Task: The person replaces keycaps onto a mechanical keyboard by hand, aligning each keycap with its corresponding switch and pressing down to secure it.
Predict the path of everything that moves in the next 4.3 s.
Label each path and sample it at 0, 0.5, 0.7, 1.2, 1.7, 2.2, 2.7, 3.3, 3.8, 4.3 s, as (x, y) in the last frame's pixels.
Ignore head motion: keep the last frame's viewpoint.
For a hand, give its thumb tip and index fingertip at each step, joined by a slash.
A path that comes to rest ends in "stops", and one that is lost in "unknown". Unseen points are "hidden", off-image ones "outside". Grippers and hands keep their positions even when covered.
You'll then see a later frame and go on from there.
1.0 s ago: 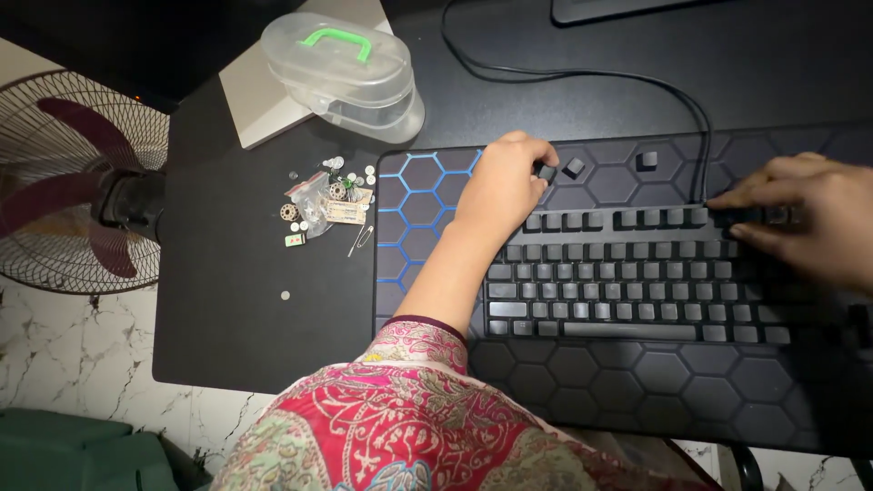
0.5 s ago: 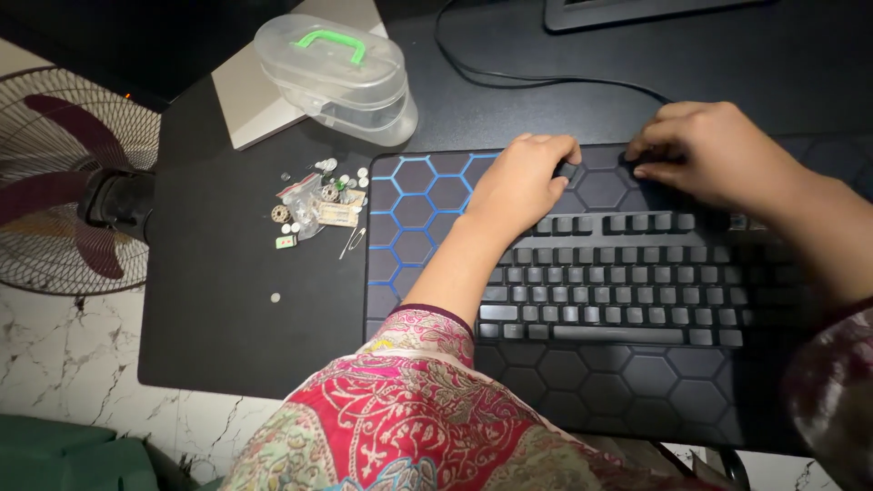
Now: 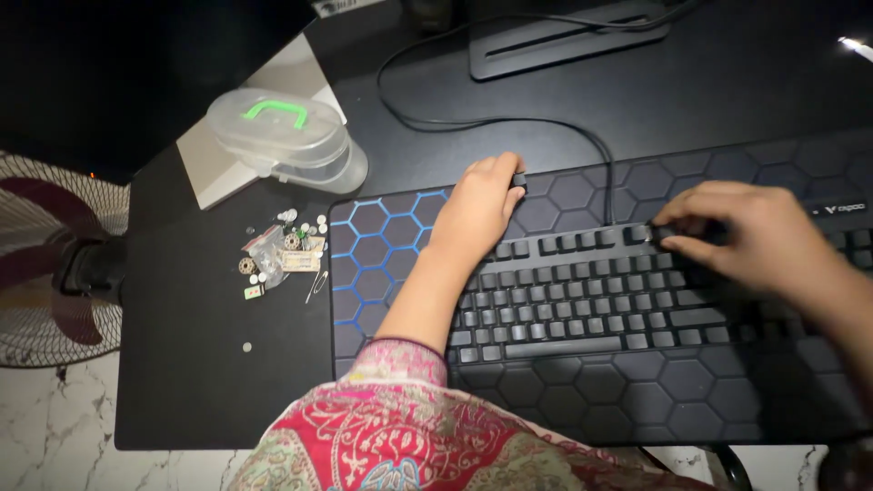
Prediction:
black keycap: hidden hidden hidden hidden (659, 187) (651, 200) (651, 209) (660, 212) stops
black keycap: (518, 179) (610, 154) (655, 158) (694, 179) (722, 192) (708, 203) (680, 227) stops
left hand: (523, 190)/(516, 168) (622, 172)/(616, 130) (663, 178)/(664, 132) (701, 198)/(710, 160) (669, 203)/(663, 173) (659, 217)/(649, 187) (660, 224)/(652, 196) (666, 227)/(658, 198) stops
right hand: (661, 245)/(664, 221) (650, 246)/(656, 223) (652, 247)/(657, 224) (714, 227)/(705, 161) (733, 209)/(730, 179) (714, 225)/(706, 194) (683, 244)/(677, 218) (688, 235)/(689, 212) (680, 236)/(680, 211) (679, 243)/(677, 214)

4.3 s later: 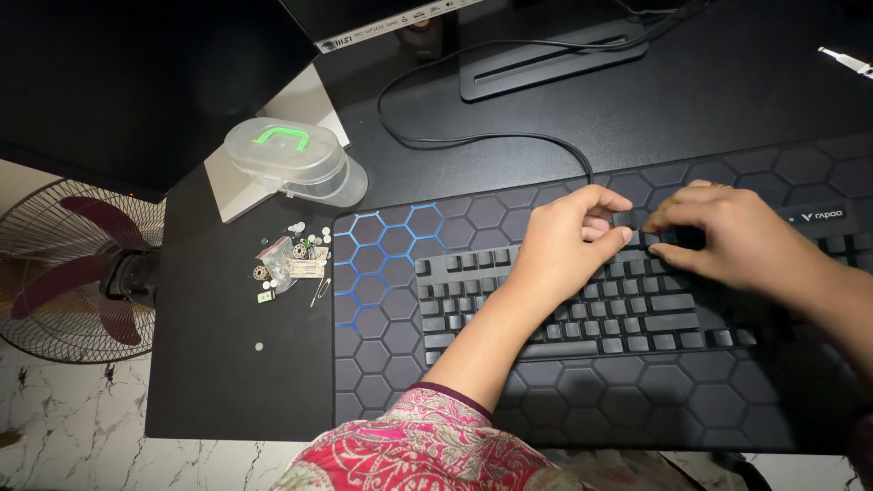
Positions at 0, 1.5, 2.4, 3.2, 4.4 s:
black keycap: (625, 218) (655, 232) (679, 232) (653, 241) (612, 234)
black keycap: (651, 237) hidden hidden hidden (630, 232)
left hand: (631, 235)/(624, 207) (656, 242)/(660, 188) (663, 224)/(655, 188) (639, 254)/(651, 231) (487, 270)/(484, 234)
right hand: (650, 254)/(647, 226) (667, 254)/(656, 210) (686, 250)/(673, 222) (670, 247)/(659, 221) (612, 207)/(611, 167)

